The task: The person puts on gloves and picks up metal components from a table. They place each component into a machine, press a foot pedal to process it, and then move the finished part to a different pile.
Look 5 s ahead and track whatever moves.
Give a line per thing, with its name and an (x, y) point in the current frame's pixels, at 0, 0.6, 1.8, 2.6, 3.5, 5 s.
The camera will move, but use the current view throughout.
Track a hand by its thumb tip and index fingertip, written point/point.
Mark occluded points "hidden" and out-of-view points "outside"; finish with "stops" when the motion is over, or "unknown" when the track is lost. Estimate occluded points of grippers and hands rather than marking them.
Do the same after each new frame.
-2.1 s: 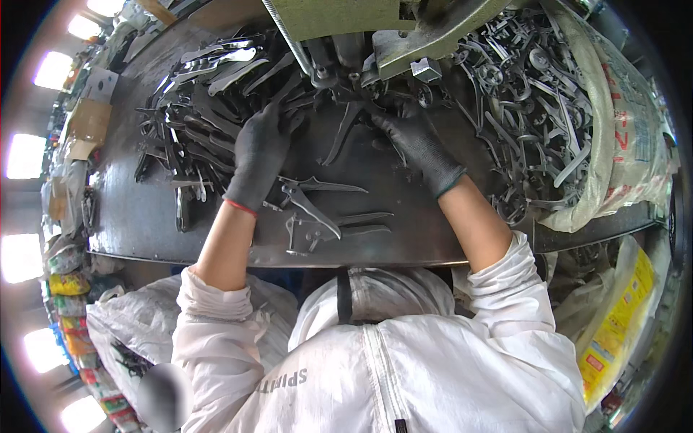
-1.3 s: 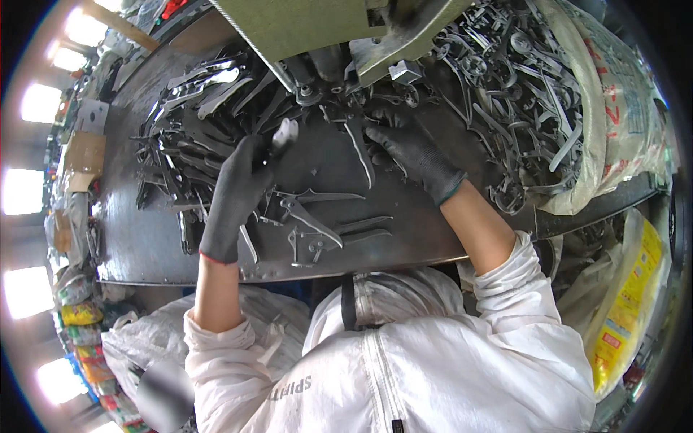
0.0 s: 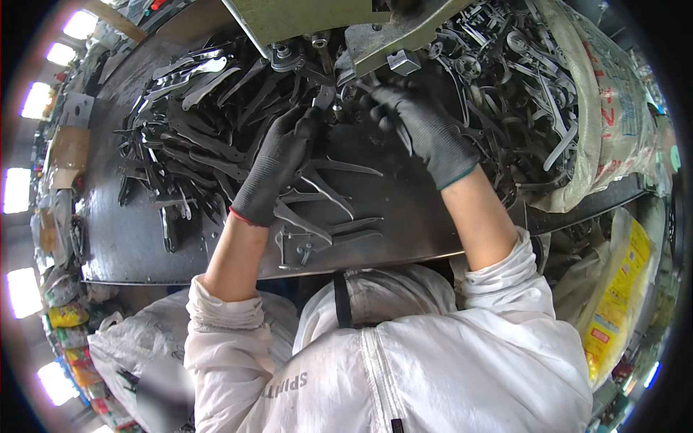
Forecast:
steel lever handle: (317, 114) (314, 111) (350, 135) hidden hidden hidden
metal press frame with disc: (381, 106) (345, 105) (341, 102) hidden hidden hidden
steel lever handle: hidden hidden hidden (292, 134) (313, 110) (337, 144)
metal press frame with disc: hidden hidden hidden hidden (352, 102) (337, 111)
left hand: (315, 112)/(325, 116) (327, 115)/(334, 119) (185, 87)/(196, 84) (311, 150)/(312, 149) (312, 113)/(326, 118) (246, 133)/(244, 119)
right hand: (373, 88)/(366, 94) (339, 105)/(334, 105) (362, 122)/(355, 120) (393, 44)/(387, 35) (341, 105)/(340, 97) (349, 119)/(348, 113)

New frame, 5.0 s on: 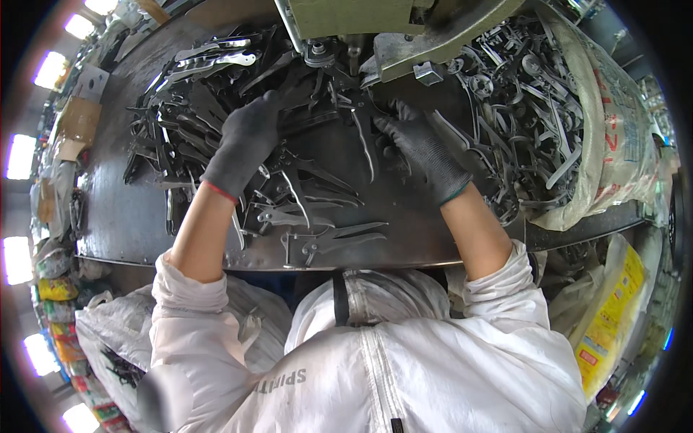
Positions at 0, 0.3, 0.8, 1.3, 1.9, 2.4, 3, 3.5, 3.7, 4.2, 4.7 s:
steel lever handle: (362, 139) (366, 135) (338, 204) stops
steel lever handle: (271, 108) (298, 121) (351, 130) (338, 111) (347, 109) (341, 116) (346, 131) (354, 138) hidden hidden hidden
metal press frame with disc: hidden hidden hidden (423, 97) (383, 103) (369, 112) (367, 106) (367, 104) hidden hidden hidden
steel lever handle: hidden hidden hidden hidden hidden hidden (277, 95) (340, 131) (385, 129) (337, 119) (347, 106)
metal press frame with disc: (463, 137) (463, 137) (463, 137) (463, 137) (463, 137) (463, 137) (463, 137) (463, 137) (463, 137) (446, 142) (407, 104)
left hand: (271, 120)/(270, 106) (288, 136)/(286, 129) (357, 138)/(363, 144) (316, 121)/(329, 128) (348, 110)/(356, 116) (341, 121)/(344, 119) (271, 107)/(272, 97) (344, 153)/(352, 112) (383, 151)/(391, 131) (336, 111)/(346, 127) (347, 108)/(354, 114)
right hand: (374, 117)/(372, 111) (381, 121)/(379, 115) (374, 64)/(375, 58) (423, 87)/(408, 72) (376, 106)/(373, 104) (373, 115)/(374, 114) (376, 109)/(374, 115) (379, 120)/(374, 122) (392, 133)/(386, 127) (436, 146)/(435, 134) (399, 97)/(395, 89)

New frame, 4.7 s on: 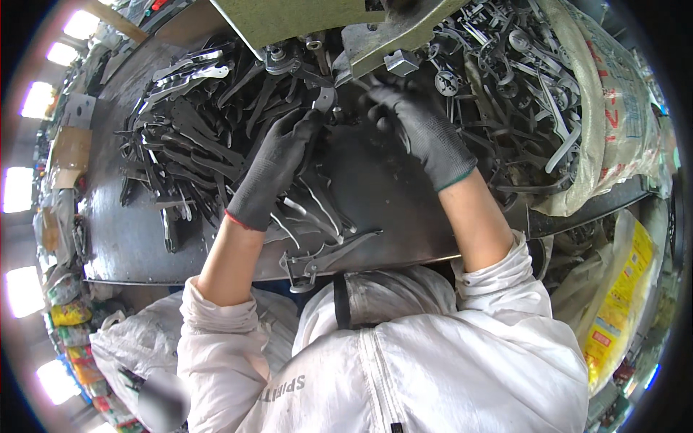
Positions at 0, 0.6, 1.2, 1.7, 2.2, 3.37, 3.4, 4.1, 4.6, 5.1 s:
steel lever handle: (317, 114) (315, 129) (331, 137) hidden hidden hidden hidden hidden hidden hidden
metal press frame with disc: (381, 103) (331, 99) (333, 102) hidden hidden hidden hidden hidden hidden hidden
shiny steel lever handle: (195, 78) (195, 78) (190, 66) (346, 135) (314, 118) (308, 138) (311, 138) (336, 140) hidden hidden
metal press frame with disc: (448, 93) (448, 93) (448, 93) (448, 93) (377, 104) (297, 128) (298, 128) (341, 102) hidden hidden
steel lever handle: hidden hidden hidden hidden hidden hidden hidden (205, 119) (343, 125) (326, 142)
left hand: (316, 116)/(326, 120) (243, 78)/(240, 68) (198, 67)/(192, 56) (342, 143)/(341, 135) (309, 123)/(319, 124) (214, 175)/(224, 165) (214, 175)/(224, 165) (209, 131)/(210, 108) (346, 123)/(348, 130) (325, 145)/(326, 147)
right hand: (371, 97)/(367, 88) (350, 112)/(347, 115) (345, 118)/(345, 118) (356, 130)/(365, 112) (391, 110)/(396, 81) (337, 117)/(334, 115) (337, 120)/(335, 118) (354, 122)/(349, 124) (446, 65)/(426, 44) (435, 44)/(438, 37)

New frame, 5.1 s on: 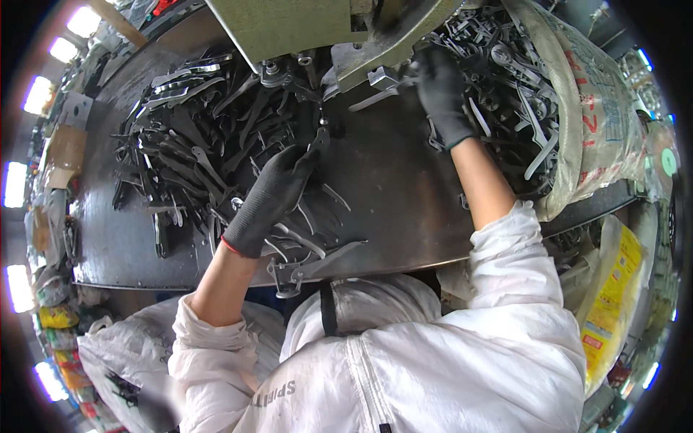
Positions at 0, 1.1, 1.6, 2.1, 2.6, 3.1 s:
steel lever handle: (314, 152) (311, 129) (307, 147) (338, 155) hidden hidden
metal press frame with disc: (414, 74) (335, 130) (316, 120) (331, 127) hidden hidden
steel lever handle: hidden hidden hidden (207, 131) (324, 135) (301, 128)
metal press frame with long arm: (379, 97) (379, 97) (379, 97) (379, 97) (379, 97) (345, 110)
left hand: (313, 154)/(315, 156) (295, 137)/(295, 132) (241, 158)/(235, 153) (206, 144)/(218, 140) (320, 166)/(326, 146) (300, 124)/(312, 134)
right hand: (420, 59)/(422, 53) (328, 126)/(330, 123) (329, 130)/(326, 127) (343, 137)/(340, 134) (336, 128)/(343, 115) (358, 111)/(355, 103)

